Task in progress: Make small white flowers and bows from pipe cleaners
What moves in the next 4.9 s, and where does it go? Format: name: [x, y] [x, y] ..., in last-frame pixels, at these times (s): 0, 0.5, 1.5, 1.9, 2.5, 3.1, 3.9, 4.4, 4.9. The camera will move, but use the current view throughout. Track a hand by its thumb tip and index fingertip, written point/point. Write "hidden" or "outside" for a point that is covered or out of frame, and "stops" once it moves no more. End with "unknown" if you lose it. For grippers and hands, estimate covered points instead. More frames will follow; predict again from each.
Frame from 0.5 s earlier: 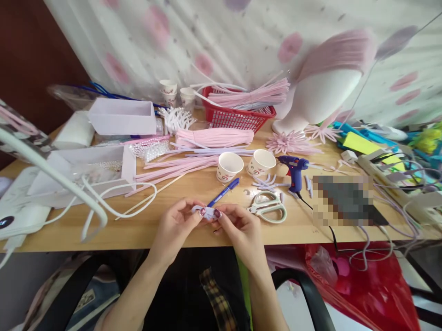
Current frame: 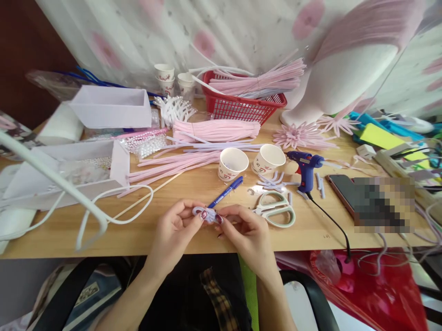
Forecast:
pale lavender pipe cleaner bow: [207, 215] [206, 213] [208, 214] [207, 219] [210, 225] [215, 217] stops
blue hot glue gun: [306, 167] [306, 167] [306, 167] [306, 167] [306, 167] [308, 164] [318, 254] [263, 269] [261, 267]
left hand: [207, 210]/[203, 210] [207, 211]/[203, 208] [208, 215]/[202, 203] [206, 220]/[199, 214] [208, 226]/[206, 220] [208, 220]/[202, 217] [209, 218]/[199, 218] stops
right hand: [219, 218]/[215, 218] [222, 220]/[214, 220] [222, 222]/[216, 223] [211, 224]/[214, 224] [213, 225]/[217, 225] [292, 177]/[303, 176] [296, 245]/[282, 249] [235, 263]/[244, 274] [232, 260]/[237, 265]

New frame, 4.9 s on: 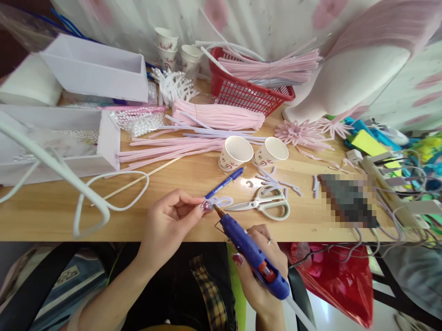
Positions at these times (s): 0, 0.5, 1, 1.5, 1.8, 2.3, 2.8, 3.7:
pale lavender pipe cleaner bow: [216, 203] [215, 203] [216, 203] [218, 206] [222, 209] [222, 211] [222, 211] [215, 204]
blue hot glue gun: [253, 256] [256, 255] [252, 255] [277, 257] [273, 255] [275, 255] [276, 259] [258, 254]
left hand: [210, 203]/[202, 206] [211, 204]/[202, 207] [209, 205]/[202, 206] [205, 212]/[207, 213] [209, 221]/[215, 224] [211, 228]/[218, 227] [210, 223]/[219, 228] [208, 210]/[200, 210]
right hand: [231, 250]/[235, 254] [232, 249]/[235, 251] [230, 249]/[238, 259] [258, 255]/[249, 258] [255, 253]/[254, 262] [251, 250]/[267, 267] [255, 259]/[261, 267] [240, 263]/[249, 266]

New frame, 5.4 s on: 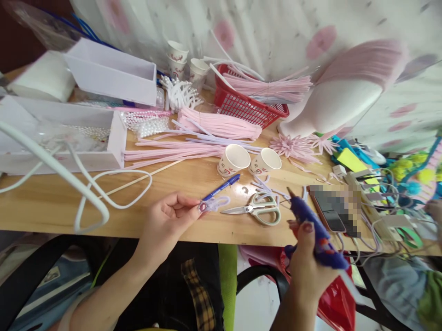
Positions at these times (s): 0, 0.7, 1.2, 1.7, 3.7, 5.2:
pale lavender pipe cleaner bow: [213, 204] [219, 208] [224, 216] [226, 214] [230, 219] [192, 200]
blue hot glue gun: [314, 234] [299, 197] stops
left hand: [205, 204]/[197, 206] [209, 211]/[203, 212] [215, 218]/[209, 219] [215, 215]/[208, 213] unknown
right hand: [304, 222]/[295, 224] [263, 223]/[272, 213] [231, 215]/[232, 214] [246, 211]/[248, 197] [245, 216]/[242, 231] [236, 209]/[238, 193]

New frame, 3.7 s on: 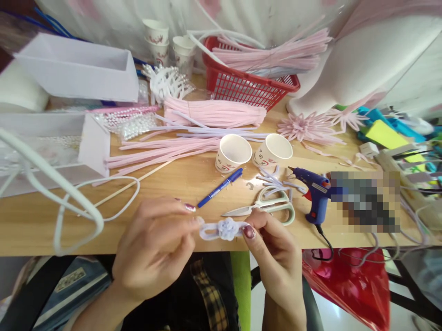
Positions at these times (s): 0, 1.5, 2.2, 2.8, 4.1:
pale lavender pipe cleaner bow: [227, 229] [178, 212] [154, 180] [182, 201] [209, 212]
right hand: [245, 225]/[244, 243] [234, 217]/[236, 197] [315, 183]/[312, 170] [256, 195]/[255, 180] [234, 218]/[223, 218]

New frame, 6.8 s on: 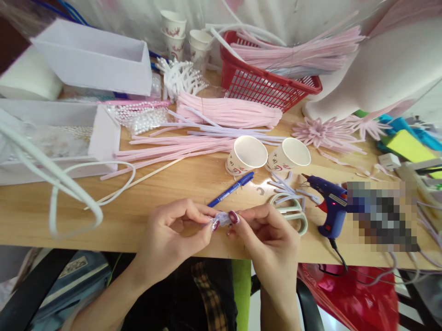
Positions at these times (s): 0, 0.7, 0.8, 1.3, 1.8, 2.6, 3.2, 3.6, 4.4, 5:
pale lavender pipe cleaner bow: [222, 219] [220, 220] [220, 220] [219, 218] [219, 215] [224, 219] [233, 223] [235, 218] [242, 226] [239, 265]
left hand: [217, 224]/[206, 231] [212, 221]/[194, 226] [212, 221]/[195, 224] [211, 219]/[194, 221] [212, 221]/[198, 220] [218, 222]/[203, 221] [229, 228]/[208, 232] [235, 225]/[217, 230] [199, 203]/[196, 206] [206, 250]/[226, 262]
right hand: [232, 214]/[238, 221] [237, 212]/[238, 221] [236, 212]/[237, 224] [255, 208]/[247, 220] [244, 224]/[245, 217] [222, 231]/[219, 226] [235, 232]/[230, 238] [240, 227]/[236, 231] [259, 223]/[242, 224] [255, 245]/[248, 259]

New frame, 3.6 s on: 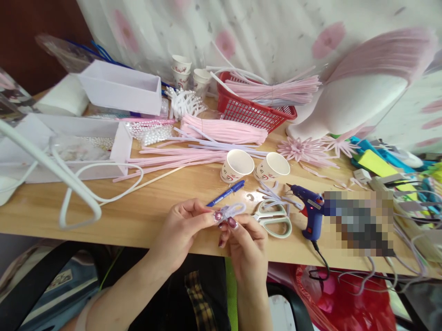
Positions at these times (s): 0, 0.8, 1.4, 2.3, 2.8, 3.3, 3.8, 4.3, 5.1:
pale lavender pipe cleaner bow: [227, 212] [232, 219] [228, 245] [226, 230] [231, 218] [236, 216] [231, 213] [232, 207] [243, 202]
left hand: [226, 215]/[211, 222] [198, 201]/[195, 204] [203, 234]/[218, 235] [216, 226]/[223, 229] [219, 233]/[226, 236] [185, 203]/[190, 200] [201, 213]/[199, 206] [196, 215]/[190, 222] [188, 216]/[177, 215]
right hand: [230, 219]/[228, 224] [246, 218]/[232, 215] [242, 232]/[236, 243] [234, 235]/[225, 238] [237, 223]/[234, 225] [238, 219]/[230, 220] [236, 218]/[229, 221] [235, 213]/[229, 217] [241, 212]/[239, 217]

